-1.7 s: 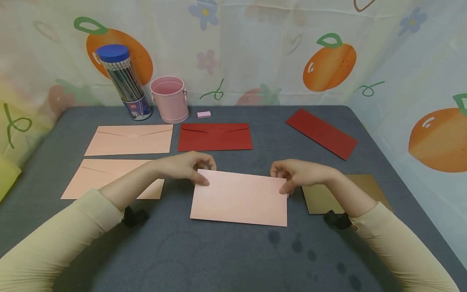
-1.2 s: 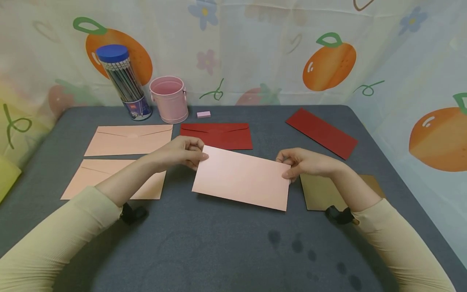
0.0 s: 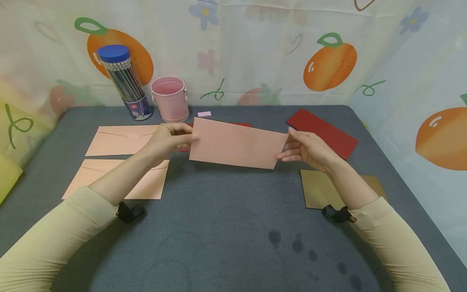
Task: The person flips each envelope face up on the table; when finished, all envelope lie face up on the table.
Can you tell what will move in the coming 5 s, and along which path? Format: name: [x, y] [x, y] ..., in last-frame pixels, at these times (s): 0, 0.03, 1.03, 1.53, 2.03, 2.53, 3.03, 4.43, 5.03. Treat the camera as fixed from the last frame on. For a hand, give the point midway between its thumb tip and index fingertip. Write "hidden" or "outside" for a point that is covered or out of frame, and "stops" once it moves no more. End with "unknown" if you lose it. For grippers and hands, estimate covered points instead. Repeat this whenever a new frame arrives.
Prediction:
pink envelope: [237, 144] [237, 144] [238, 145] [230, 154] [219, 165] [215, 171] [215, 174] stops
left hand: [194, 137] [194, 137] [194, 137] [188, 135] [179, 149] [177, 156] [178, 158] [179, 161] [184, 157]
right hand: [281, 139] [281, 138] [273, 142] [265, 145] [252, 151] [248, 156] [248, 161] [248, 165] [251, 154]

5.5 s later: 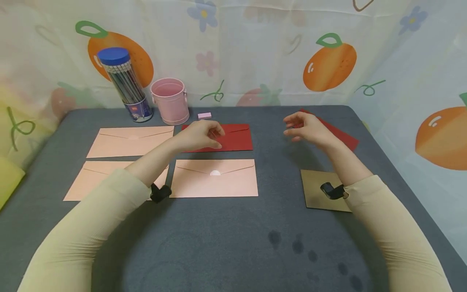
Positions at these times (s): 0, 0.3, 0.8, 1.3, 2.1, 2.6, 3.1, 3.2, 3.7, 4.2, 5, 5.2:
red envelope: [327, 131] [327, 131] [327, 131] [327, 131] [322, 133] [322, 134] [324, 134] [325, 135] [325, 131] [322, 126] [320, 115] [327, 107]
left hand: [218, 142] [246, 132] [270, 120] [286, 126] [298, 132] [306, 133] [310, 136] [311, 137] [308, 137] [307, 135] [304, 123] [309, 117]
right hand: [279, 127] [301, 122] [327, 121] [333, 129] [332, 131] [329, 133] [328, 137] [330, 136] [329, 126] [326, 122] [326, 121] [323, 118]

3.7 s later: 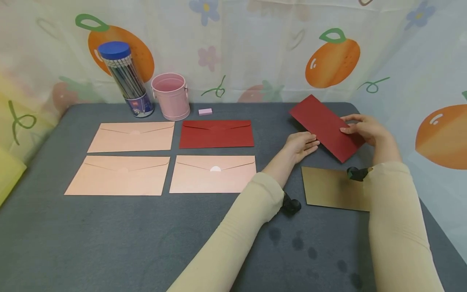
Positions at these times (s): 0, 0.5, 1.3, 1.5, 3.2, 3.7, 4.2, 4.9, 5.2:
red envelope: [327, 128] [324, 124] [322, 112] [328, 104] [314, 116] [312, 136] [304, 130] [300, 125] [301, 132]
left hand: [309, 134] [308, 132] [306, 120] [310, 114] [272, 105] [278, 128] [275, 132] [272, 122] [266, 109]
right hand: [331, 123] [328, 120] [328, 118] [325, 115] unknown

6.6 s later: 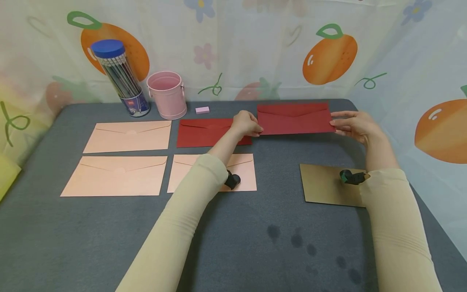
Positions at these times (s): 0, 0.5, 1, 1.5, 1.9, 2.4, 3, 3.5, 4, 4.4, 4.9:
red envelope: [295, 118] [295, 126] [292, 130] stops
left hand: [257, 128] [257, 133] [257, 136] [259, 135] [259, 135] [258, 126] [288, 141] [307, 162] [307, 172] [306, 175] [304, 176]
right hand: [325, 118] [322, 125] [322, 131] [321, 131] [319, 131] [320, 131] [337, 136] [353, 150] [364, 166] [365, 173] [369, 177]

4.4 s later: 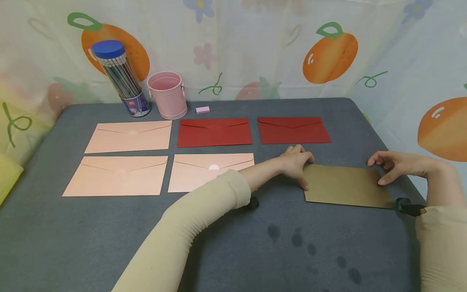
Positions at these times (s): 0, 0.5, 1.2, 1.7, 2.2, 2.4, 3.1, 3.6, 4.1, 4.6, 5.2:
gold envelope: [346, 186] [346, 187] [343, 179] [341, 158] [336, 132] [334, 122] [321, 135] [320, 142] [315, 151] [309, 164] hidden
left hand: [307, 174] [305, 175] [305, 167] [302, 145] [292, 131] [289, 127] [281, 131] [276, 128] [273, 137] [268, 152] unknown
right hand: [367, 173] [371, 176] [368, 168] [368, 156] [375, 134] [376, 132] [358, 140] [349, 135] [343, 141] [337, 149] unknown

